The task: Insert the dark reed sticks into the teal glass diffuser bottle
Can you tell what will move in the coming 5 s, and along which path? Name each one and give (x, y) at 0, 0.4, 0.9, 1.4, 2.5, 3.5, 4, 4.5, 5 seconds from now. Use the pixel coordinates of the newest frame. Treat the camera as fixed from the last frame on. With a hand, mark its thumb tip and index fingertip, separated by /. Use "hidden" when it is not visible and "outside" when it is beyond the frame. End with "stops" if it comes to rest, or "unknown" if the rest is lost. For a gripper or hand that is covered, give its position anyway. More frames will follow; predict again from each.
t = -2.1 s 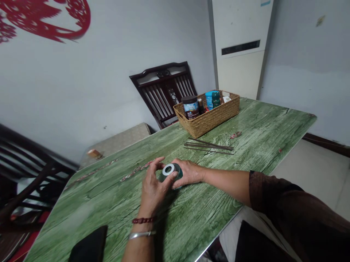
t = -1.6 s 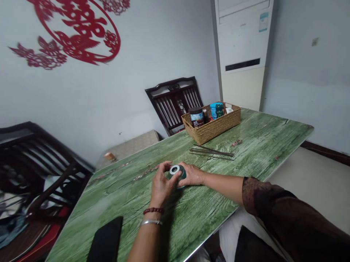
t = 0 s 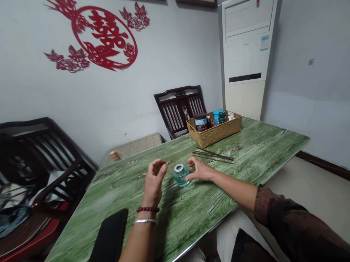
silver ring bottle cap: (179, 169) (178, 169) (178, 170) (178, 170) (178, 169) (161, 182) (153, 188) stops
dark reed stick: hidden hidden hidden hidden hidden hidden hidden (196, 147) (173, 147)
left hand: (167, 166)/(163, 163) (181, 170)/(181, 160) (180, 171)/(174, 160) unknown
right hand: (184, 183)/(187, 167) (178, 187)/(176, 169) (179, 187)/(178, 170) (179, 187)/(178, 169) (178, 187)/(178, 170) (180, 181)/(178, 166) (211, 159)/(211, 158) (195, 145)/(193, 144) (170, 147)/(174, 145)

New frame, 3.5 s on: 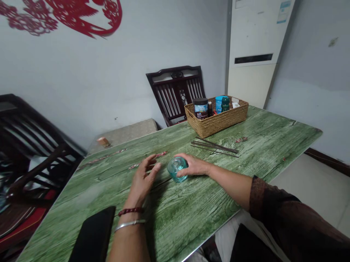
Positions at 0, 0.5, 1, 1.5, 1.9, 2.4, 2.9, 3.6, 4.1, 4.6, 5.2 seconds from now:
silver ring bottle cap: (155, 175) (144, 182) stops
dark reed stick: hidden hidden (197, 137) (168, 137) (155, 148) (155, 148) (155, 148) (155, 148) (155, 148) (155, 148) hidden
dark reed stick: hidden hidden hidden hidden hidden hidden hidden (209, 153) (202, 134) (171, 137) hidden
left hand: (161, 164)/(157, 157) (185, 176)/(175, 156) (185, 175)/(178, 159) stops
right hand: (176, 175)/(174, 157) (212, 150)/(211, 149) (195, 135)/(193, 133) (164, 137)/(169, 134) (173, 149)/(173, 146) (212, 144)/(212, 145) (211, 146)/(211, 145) (209, 153)/(211, 152) (199, 133)/(199, 133) (163, 133)/(172, 132) (197, 139)/(197, 141)

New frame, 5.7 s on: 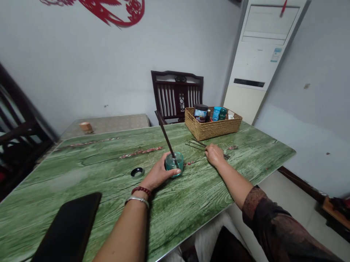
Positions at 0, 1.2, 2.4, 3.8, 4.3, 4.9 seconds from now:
dark reed stick: (206, 151) (188, 119) hidden hidden hidden hidden
dark reed stick: hidden hidden hidden (203, 135) (176, 130) hidden
right hand: (206, 152)/(206, 151) (182, 125)/(188, 125) (209, 149)/(207, 147) (201, 137)/(201, 135) (171, 127)/(178, 127) (195, 139)/(194, 138)

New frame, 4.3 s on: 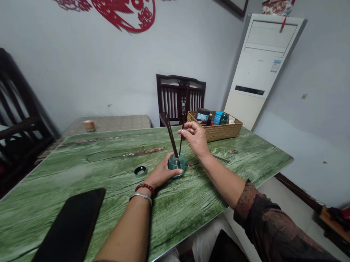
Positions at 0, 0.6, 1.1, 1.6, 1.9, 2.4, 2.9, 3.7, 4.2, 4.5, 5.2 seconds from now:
dark reed stick: hidden hidden hidden (206, 155) (207, 153) (206, 122) (180, 137) hidden hidden hidden hidden
dark reed stick: hidden hidden hidden hidden hidden (209, 152) (209, 152) (210, 153) (208, 154) (209, 139) (184, 131)
right hand: (178, 128)/(183, 128) (198, 141)/(197, 140) (210, 154)/(208, 153) (206, 156)/(206, 156) (208, 152)/(206, 154) (199, 129)/(201, 127) (178, 139)/(179, 136) (212, 151)/(211, 151) (209, 154)/(208, 154) (210, 143)/(206, 140) (179, 130)/(182, 128)

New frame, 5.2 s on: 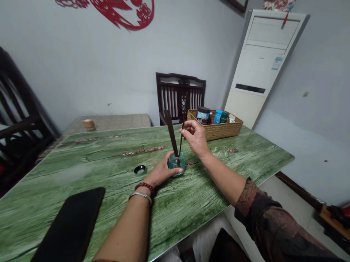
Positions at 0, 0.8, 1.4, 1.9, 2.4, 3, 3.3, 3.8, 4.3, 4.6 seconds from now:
teal glass diffuser bottle: (177, 164) (176, 163) (172, 144) (171, 136) (171, 136) (171, 136) (171, 137) (175, 156) (180, 165) (180, 163)
bunch of dark reed sticks: hidden (166, 134) (161, 120) (166, 116) (166, 116) (166, 116) (164, 114) (171, 128) (187, 130) (211, 109)
left hand: (183, 170)/(179, 154) (181, 168)/(174, 154) (175, 145)/(166, 137) (169, 133)/(160, 131) (165, 145)/(156, 132) (161, 131)/(153, 128) (175, 133)/(165, 125) (181, 157)/(172, 145) (188, 164)/(178, 149) (162, 153)/(158, 146)
right hand: (178, 129)/(182, 127) (190, 156)/(188, 154) (188, 155)/(186, 154) (189, 155)/(188, 153) (196, 128)/(193, 119) (189, 140)/(188, 138) (188, 139)/(185, 139) (172, 138)/(176, 130) (179, 133)/(179, 140) (203, 115)/(201, 120)

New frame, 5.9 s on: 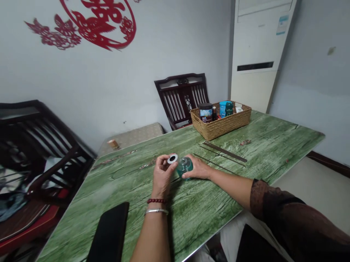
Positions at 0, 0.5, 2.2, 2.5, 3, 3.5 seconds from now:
silver ring bottle cap: (172, 159) (182, 159) (184, 160) (185, 159) (179, 160) (174, 160)
left hand: (177, 161)/(168, 158) (187, 163)/(179, 157) (186, 164)/(174, 150) (188, 164)/(179, 150) (187, 167)/(180, 157) (149, 167)/(148, 183)
right hand: (182, 178)/(182, 161) (182, 179)/(182, 161) (182, 180)/(182, 162) (182, 179)/(182, 161) (183, 183)/(180, 157) (196, 140)/(205, 153)

